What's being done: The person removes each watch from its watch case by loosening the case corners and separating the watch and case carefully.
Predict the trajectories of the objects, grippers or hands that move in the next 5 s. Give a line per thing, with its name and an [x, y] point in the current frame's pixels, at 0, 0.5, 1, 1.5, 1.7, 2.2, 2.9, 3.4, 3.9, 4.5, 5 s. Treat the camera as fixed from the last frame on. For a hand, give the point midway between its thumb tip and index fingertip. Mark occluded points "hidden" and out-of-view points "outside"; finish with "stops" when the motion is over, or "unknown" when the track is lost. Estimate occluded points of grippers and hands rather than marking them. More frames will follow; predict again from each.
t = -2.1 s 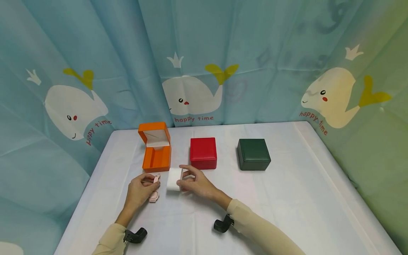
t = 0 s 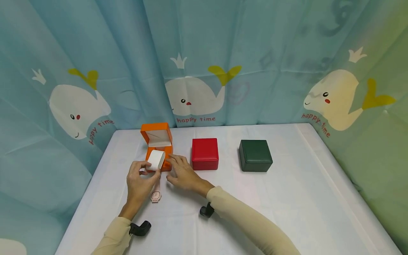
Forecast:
left hand: [154, 169] [155, 164] [156, 162] stops
right hand: [166, 168] [168, 173] [167, 174] stops

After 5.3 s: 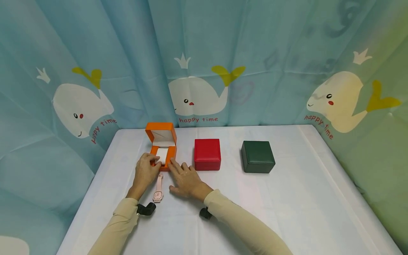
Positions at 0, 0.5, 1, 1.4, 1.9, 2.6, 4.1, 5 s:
left hand: [159, 160] [160, 160] [160, 161] [157, 154] [160, 125] [168, 123] [166, 134] [165, 135]

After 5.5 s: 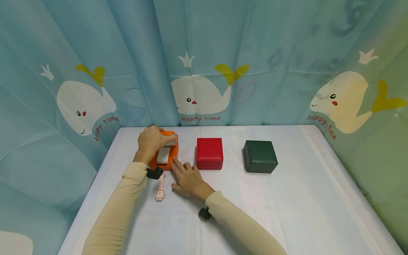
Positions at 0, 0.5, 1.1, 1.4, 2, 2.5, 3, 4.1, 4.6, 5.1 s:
left hand: [168, 135] [168, 136] [168, 139] [168, 139] [169, 139] [168, 140] [169, 143] [168, 148] stops

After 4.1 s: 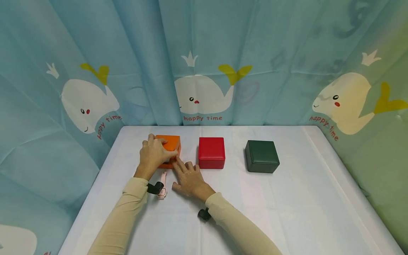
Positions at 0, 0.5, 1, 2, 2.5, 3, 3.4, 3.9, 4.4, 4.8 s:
left hand: [171, 147] [171, 148] [170, 149] [170, 151] [170, 152] [171, 154] [171, 154] [171, 154] [184, 153] [194, 157]
right hand: [172, 174] [173, 174] [173, 174] [176, 178] [185, 187] [185, 187] [189, 190] [190, 193] [197, 180] [208, 159]

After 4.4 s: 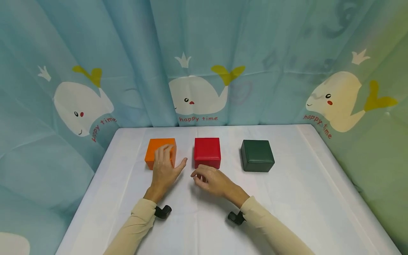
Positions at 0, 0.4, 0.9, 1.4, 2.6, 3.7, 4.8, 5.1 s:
left hand: [180, 154] [190, 158] [198, 162] [197, 160] [198, 163] [199, 165] [197, 163] [197, 163]
right hand: [193, 180] [203, 159] [206, 151] [211, 149] [210, 150] [210, 144] [210, 136] [211, 135]

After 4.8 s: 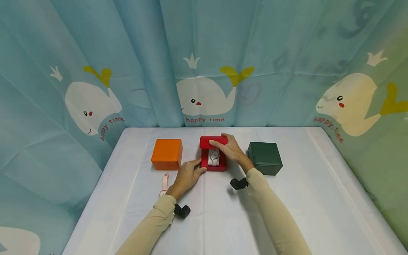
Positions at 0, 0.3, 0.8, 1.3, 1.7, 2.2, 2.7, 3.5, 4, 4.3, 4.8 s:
right hand: [217, 138] [217, 137] [215, 136] [214, 132] [217, 130] [219, 129] [222, 127] [222, 129] [221, 137] [222, 145] [218, 151]

